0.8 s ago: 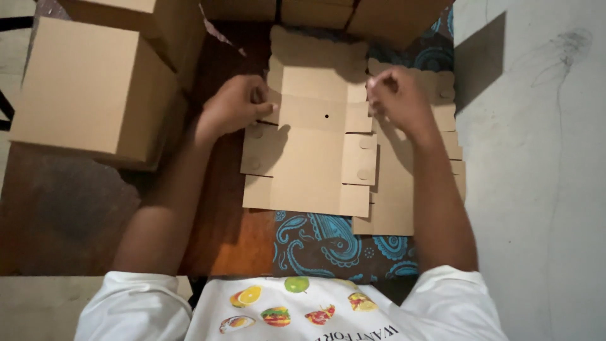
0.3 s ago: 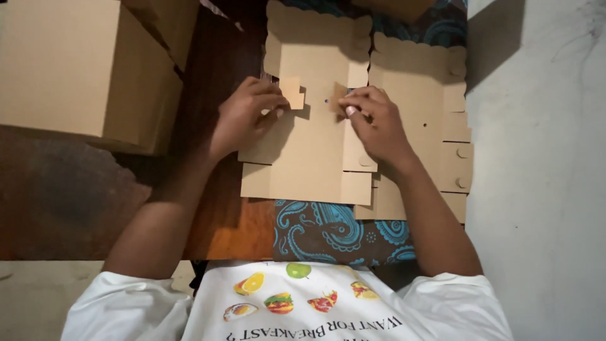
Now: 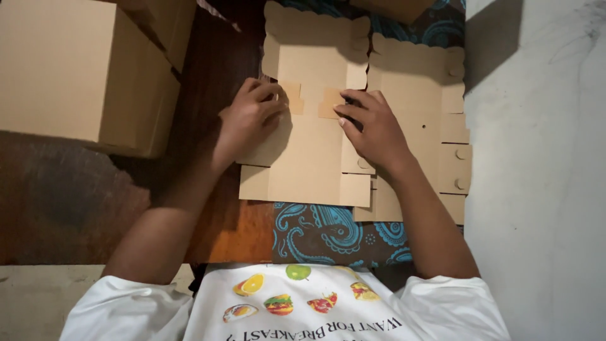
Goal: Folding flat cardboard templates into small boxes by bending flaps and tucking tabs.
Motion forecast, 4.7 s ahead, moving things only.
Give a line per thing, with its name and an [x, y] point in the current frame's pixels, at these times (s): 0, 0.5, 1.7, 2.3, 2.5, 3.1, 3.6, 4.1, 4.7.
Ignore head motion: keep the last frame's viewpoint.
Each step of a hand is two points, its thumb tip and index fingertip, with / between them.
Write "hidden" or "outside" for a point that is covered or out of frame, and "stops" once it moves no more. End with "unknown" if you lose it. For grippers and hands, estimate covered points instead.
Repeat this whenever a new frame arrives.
left hand: [280, 115]/[284, 111] [283, 111]/[298, 103] [279, 135]/[284, 125] [280, 139]/[284, 133] [285, 129]/[286, 128] [280, 122]/[279, 125] [283, 128]/[281, 128] [278, 154]/[281, 129] [260, 175]/[249, 163]
right hand: [343, 120]/[336, 110] [340, 122]/[330, 101] [352, 136]/[343, 126] [342, 140]/[339, 133] [344, 130]/[340, 126] [358, 132]/[346, 121] [346, 126]/[340, 121] [351, 162]/[343, 123] [368, 189]/[376, 183]

